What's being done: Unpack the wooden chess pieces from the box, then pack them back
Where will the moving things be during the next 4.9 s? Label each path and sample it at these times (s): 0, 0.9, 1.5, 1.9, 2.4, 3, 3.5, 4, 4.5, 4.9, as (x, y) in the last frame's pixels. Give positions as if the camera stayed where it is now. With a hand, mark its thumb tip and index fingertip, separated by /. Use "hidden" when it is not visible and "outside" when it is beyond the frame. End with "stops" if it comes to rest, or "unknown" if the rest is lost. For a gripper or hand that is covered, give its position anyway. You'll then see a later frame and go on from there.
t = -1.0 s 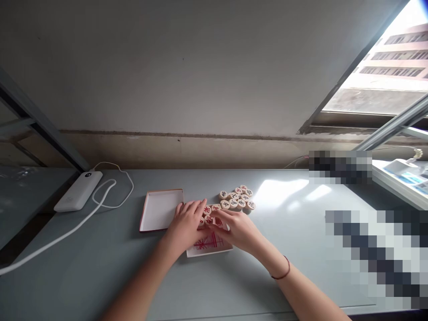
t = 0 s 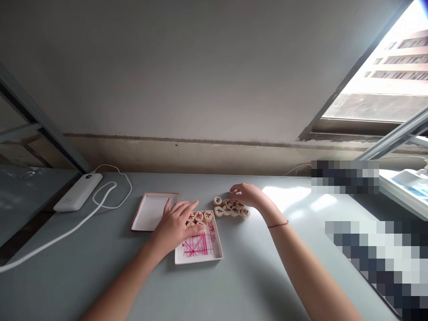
round wooden chess piece, red character: hidden (231, 188) (236, 186) (212, 218) (217, 219) (210, 222) stops
round wooden chess piece, black character: (218, 201) (218, 201) (218, 201) (218, 201) (218, 201) (218, 201) (218, 201) (218, 201) (216, 201) (207, 212)
left hand: (201, 225)/(199, 202) (195, 217)/(197, 209) (194, 215)/(198, 211) (207, 223)/(212, 208) (200, 217)/(203, 214) (199, 219)/(202, 221) (209, 224)/(210, 230) (194, 234)/(198, 211) (187, 229)/(192, 211) (185, 218)/(188, 204)
right hand: (232, 193)/(230, 192) (231, 192)/(230, 192) (236, 191)/(232, 188) (211, 229)/(209, 218) (214, 224)/(214, 222) (214, 226)/(209, 229) (218, 217)/(217, 224) (215, 230)/(212, 231) (215, 202)/(215, 199) (216, 201)/(214, 205)

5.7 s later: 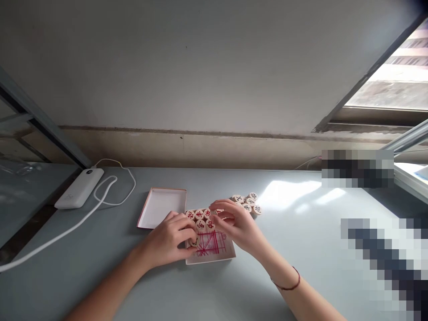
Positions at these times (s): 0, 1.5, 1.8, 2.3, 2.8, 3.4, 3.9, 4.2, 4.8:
round wooden chess piece, black character: hidden (238, 194) (240, 190) (229, 204) (212, 224) (209, 228) (205, 232) (203, 234) (203, 234)
left hand: (194, 244)/(192, 245) (185, 226)/(196, 221) (188, 227)/(198, 220) (203, 233)/(209, 224) (205, 243)/(207, 241) (200, 243)/(208, 242) (207, 244)/(207, 245) (202, 245)/(203, 233) (199, 256)/(206, 216)
right hand: (212, 217)/(207, 213) (232, 197)/(233, 197) (231, 192)/(232, 191) (205, 230)/(203, 230) (215, 220)/(210, 218) (217, 220)/(211, 222) (205, 226)/(198, 229) (213, 232)/(212, 233) (206, 234)/(205, 240)

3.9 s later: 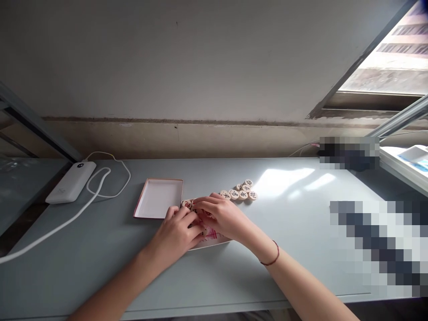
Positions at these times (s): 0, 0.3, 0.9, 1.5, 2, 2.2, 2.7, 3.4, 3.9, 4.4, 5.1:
round wooden chess piece, black character: hidden hidden hidden hidden hidden (245, 185) (244, 185) (213, 206) (219, 206) (210, 218) (210, 217)
left hand: (204, 230)/(204, 231) (200, 231)/(200, 220) (197, 242)/(203, 204) (198, 221)/(202, 198) (202, 209)/(208, 199) (200, 208)/(206, 200) (199, 208)/(205, 202) (210, 212)/(217, 199) (209, 219)/(209, 223) (205, 222)/(207, 199) (205, 224)/(208, 196)
right hand: (202, 213)/(195, 217) (210, 218)/(208, 219) (203, 221)/(202, 227) (246, 175)/(248, 181) (249, 181)/(238, 179) (253, 189)/(235, 186) (242, 188)/(231, 183) (215, 211)/(204, 204) (226, 213)/(220, 203) (214, 219)/(210, 222) (245, 181)/(243, 176)

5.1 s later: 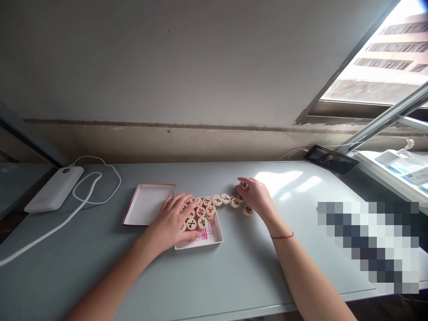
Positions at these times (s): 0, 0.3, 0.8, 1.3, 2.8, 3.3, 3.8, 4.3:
round wooden chess piece, black character: (243, 186) (217, 205) (229, 196) (221, 216) (215, 211) stops
round wooden chess piece, black character: (217, 200) (217, 200) (217, 200) hidden (218, 199) (205, 215) (201, 221) (199, 229)
left hand: (198, 230)/(201, 202) (208, 222)/(210, 198) (211, 223)/(213, 219) (211, 226)/(212, 226) (188, 228)/(194, 205) (202, 224)/(207, 213) (182, 244)/(186, 252) (181, 246)/(186, 249)
right hand: (238, 186)/(236, 180) (211, 208)/(210, 194) (224, 196)/(222, 193) (219, 223)/(212, 217) (220, 202)/(212, 196) (201, 224)/(199, 210) (198, 229)/(196, 217) (194, 236)/(197, 229)

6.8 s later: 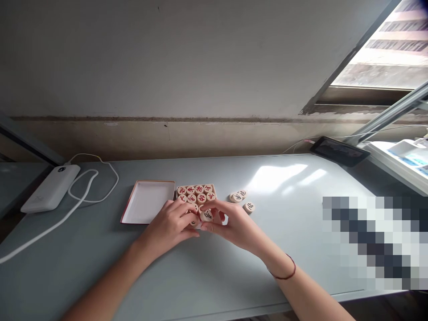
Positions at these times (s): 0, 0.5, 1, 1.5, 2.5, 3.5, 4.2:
round wooden chess piece, black character: (207, 215) (193, 220) hidden hidden hidden hidden hidden
round wooden chess piece, black character: (235, 197) (235, 197) (235, 197) (234, 199) (215, 219) (212, 218) (202, 221)
left hand: (196, 232)/(196, 225) (190, 225)/(194, 214) (191, 223)/(194, 217) (196, 226)/(202, 216) (207, 231)/(206, 217) (200, 227)/(204, 217) (200, 224)/(203, 215)
right hand: (202, 225)/(201, 213) (194, 227)/(195, 227) (198, 224)/(193, 223) (230, 203)/(221, 192) (212, 223)/(208, 222) (219, 219)/(216, 224) (209, 222)/(202, 228)

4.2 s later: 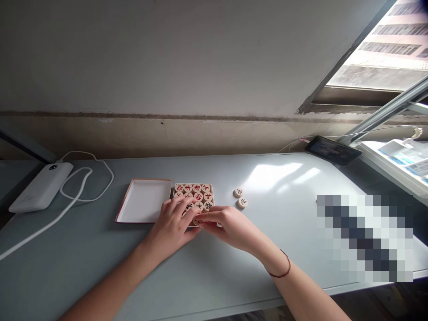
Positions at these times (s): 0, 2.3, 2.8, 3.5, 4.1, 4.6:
red and white box lid: (144, 201) (144, 201) (144, 201) (144, 201) (144, 201) (157, 173)
round wooden chess piece, black character: (242, 202) (239, 187) (223, 196) (211, 213) (211, 211) (210, 209)
right hand: (205, 221)/(198, 227) (239, 189)/(240, 187) (224, 202)/(224, 195) (212, 220)/(212, 212) (213, 218)/(214, 217) (215, 203)/(212, 192)

